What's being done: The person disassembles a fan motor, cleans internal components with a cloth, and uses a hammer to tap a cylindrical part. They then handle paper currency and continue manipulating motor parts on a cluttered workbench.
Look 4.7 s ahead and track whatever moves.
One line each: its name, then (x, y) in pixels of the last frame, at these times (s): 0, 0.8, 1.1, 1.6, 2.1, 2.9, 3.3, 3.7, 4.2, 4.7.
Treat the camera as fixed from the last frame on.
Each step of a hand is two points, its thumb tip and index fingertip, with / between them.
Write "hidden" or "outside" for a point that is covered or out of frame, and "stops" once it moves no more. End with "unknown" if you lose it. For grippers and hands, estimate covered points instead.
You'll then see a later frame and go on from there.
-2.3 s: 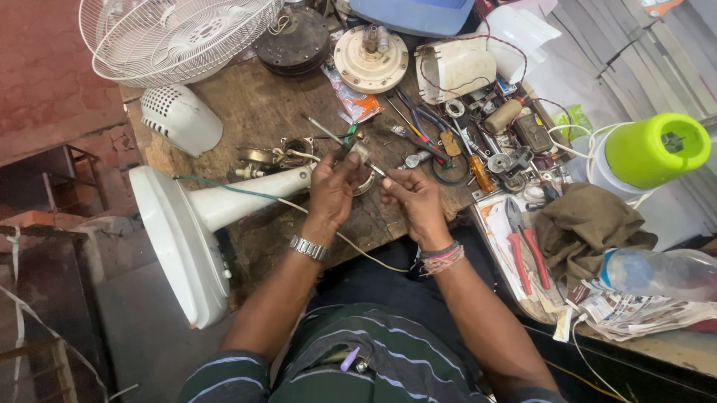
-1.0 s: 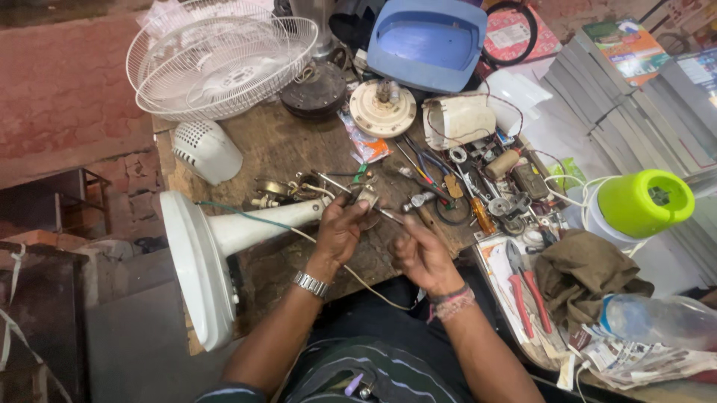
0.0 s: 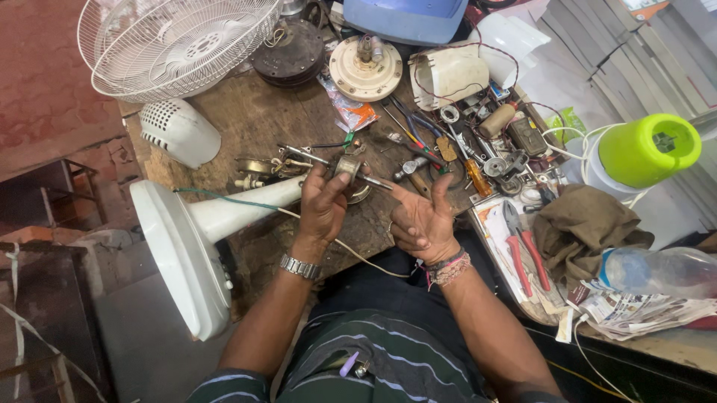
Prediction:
metal rotor with shaft: (347, 168) (363, 183) (363, 183) (352, 162) (363, 172) (268, 124) (333, 183) (338, 189) (362, 183) (362, 180)
left hand: (345, 176)/(343, 152) (357, 187)/(367, 157) (358, 190)/(370, 146) (366, 166)/(340, 144) (355, 178)/(359, 133) (286, 129)/(274, 115) (350, 193)/(328, 160) (354, 199)/(332, 164) (377, 196)/(348, 149) (375, 193)/(351, 140)
right hand: (453, 173)/(372, 179) (377, 195)/(365, 204) (374, 197)/(368, 204) (367, 183)/(374, 183) (380, 185)/(372, 196) (395, 201)/(394, 190) (443, 187)/(444, 186) (453, 178)/(454, 171) (381, 173)/(378, 174) (378, 188)/(369, 169)

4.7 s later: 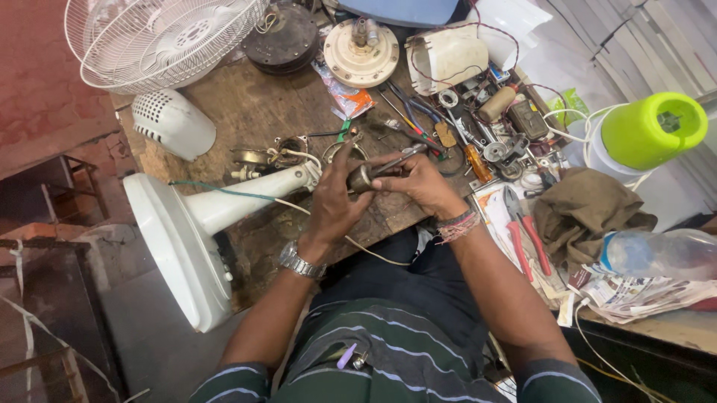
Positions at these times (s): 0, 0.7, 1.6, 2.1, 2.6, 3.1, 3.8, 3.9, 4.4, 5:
metal rotor with shaft: (361, 178) (355, 212) (349, 198) (354, 203) (347, 210) (359, 203) (375, 202) (367, 204) (338, 215) (341, 211)
left hand: (374, 191)/(349, 139) (352, 209)/(360, 181) (360, 212)/(339, 173) (367, 214)/(344, 173) (362, 216)/(346, 190) (375, 213)/(348, 174) (372, 200)/(376, 183) (368, 206)/(369, 185) (340, 223)/(340, 202) (343, 221)/(341, 200)
right hand: (377, 186)/(367, 166) (360, 204)/(354, 194) (370, 182)/(386, 157) (421, 158)/(424, 145) (450, 177)/(445, 172) (372, 195)/(383, 194) (401, 179)/(401, 173) (408, 172)/(409, 166) (448, 183)/(448, 175) (563, 207)/(572, 203)

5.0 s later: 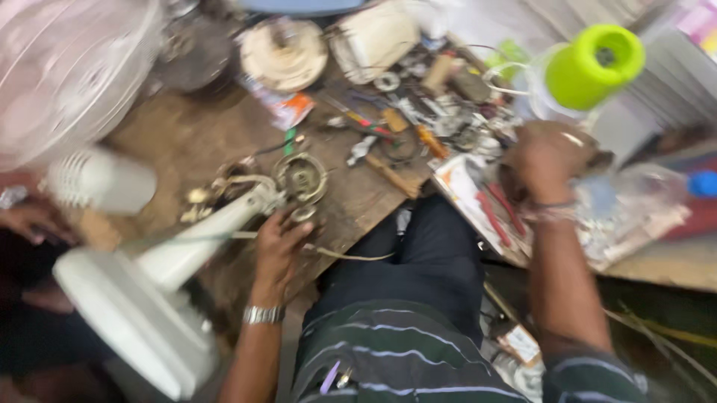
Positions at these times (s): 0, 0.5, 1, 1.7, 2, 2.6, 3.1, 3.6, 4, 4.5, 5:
metal rotor with shaft: (304, 215) (305, 193) (314, 254) (261, 207) (240, 170) (185, 169) (241, 197) (332, 196) (295, 191) stops
brown cleaning cloth: (549, 159) (412, 148) (288, 181) (419, 46) (311, 152) (310, 229) (512, 194) (523, 200) stops
left hand: (308, 226)/(302, 203) (334, 190)/(310, 151) (285, 211)/(289, 168) (284, 195)/(269, 159) (284, 176)/(270, 145) (156, 183)/(170, 153) (237, 201)/(225, 184) (354, 187)/(332, 186) (360, 192)/(335, 171) (345, 214)/(334, 201) (318, 251)/(290, 235)
right hand: (524, 151)/(531, 145) (462, 156)/(440, 124) (308, 195)/(274, 172) (439, 36)/(418, 27) (329, 188)/(328, 159) (312, 232)/(299, 222) (501, 215)/(508, 176) (404, 281)/(398, 251) (401, 273)/(394, 247) (339, 157)/(333, 150) (340, 166)/(337, 164)

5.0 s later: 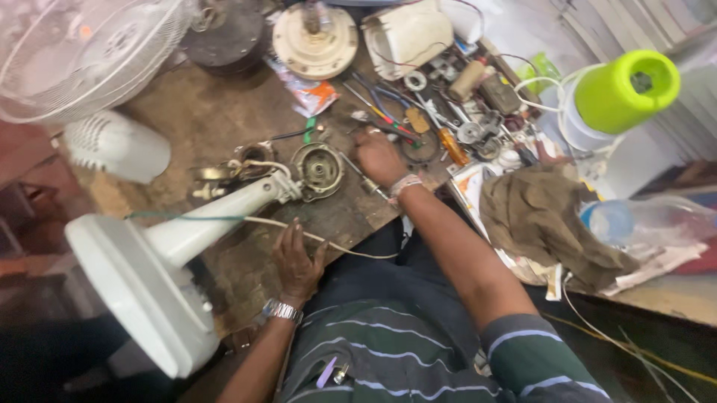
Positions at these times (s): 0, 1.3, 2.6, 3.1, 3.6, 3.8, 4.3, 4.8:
motor stator and gearbox assembly: (224, 171) (224, 171) (223, 175) (228, 178) (235, 120) stops
left hand: (325, 244)/(299, 225) (313, 256)/(278, 230) (285, 223)/(267, 214) (293, 232)/(276, 223) (293, 229)/(273, 219) (294, 227)/(273, 217) (280, 225)/(264, 217) (289, 200)/(264, 191)
right hand: (356, 161)/(354, 159) (383, 209)/(390, 206) (249, 182)/(250, 156) (252, 180)/(250, 170) (256, 126)/(259, 124) (259, 136)/(265, 120) (444, 144)/(447, 136) (393, 110)/(399, 102)

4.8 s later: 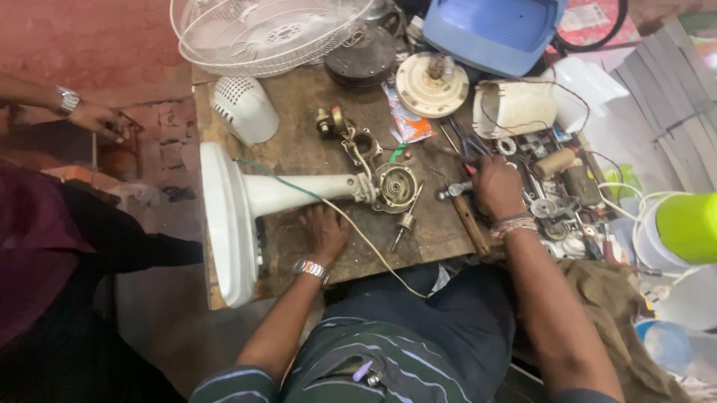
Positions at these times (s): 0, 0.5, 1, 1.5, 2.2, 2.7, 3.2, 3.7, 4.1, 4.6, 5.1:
dark-handled paintbrush: (462, 165) (349, 107) (340, 124) (349, 142) (331, 150) (415, 119) (379, 154) (388, 156) (395, 161) (374, 170) (385, 153)
left hand: (351, 210)/(332, 194) (352, 216)/(336, 205) (354, 219)/(338, 207) (354, 219)/(341, 214) (355, 222)/(338, 211) (357, 216)/(338, 209) (355, 214)/(335, 207) (354, 216)/(333, 208) (354, 215)/(336, 207) (356, 217)/(338, 210) (356, 219)/(344, 219)
right hand: (474, 168)/(482, 162) (363, 137)/(360, 119) (359, 161)/(357, 153) (354, 175)/(351, 154) (349, 176)/(344, 158) (413, 150)/(417, 137) (398, 156)/(396, 153) (421, 168)/(420, 159) (405, 182)/(400, 164) (380, 182)/(384, 178) (402, 149)/(407, 150)

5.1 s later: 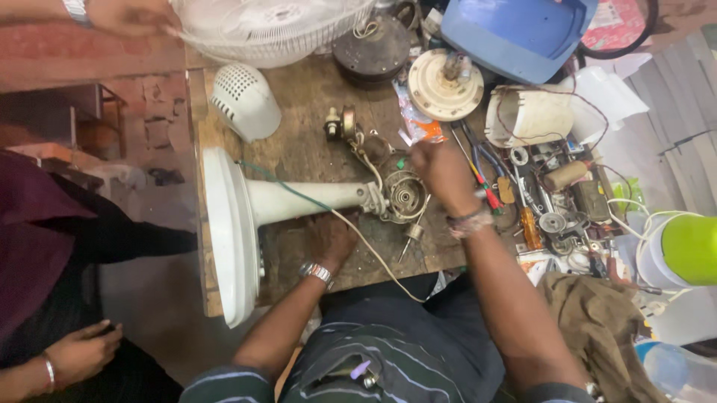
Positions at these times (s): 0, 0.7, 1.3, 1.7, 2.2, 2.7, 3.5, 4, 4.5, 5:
dark-handled paintbrush: (392, 154) (386, 158) (478, 115) (498, 175) stops
left hand: (356, 217)/(343, 217) (356, 217)/(342, 211) (355, 212)/(338, 204) (348, 213)/(329, 201) (347, 210)/(368, 205) (404, 274)/(377, 210) (361, 322)/(362, 325) (371, 331)/(384, 329) (346, 327)/(370, 325) (365, 333)/(376, 333)
right hand: (411, 152)/(414, 152) (402, 166)/(407, 164) (495, 175)/(499, 159) (511, 205)/(533, 184) (460, 270)/(498, 254) (401, 218)/(383, 203) (339, 344)/(327, 319) (326, 333)/(318, 309) (321, 324)/(312, 303) (333, 327)/(321, 308)

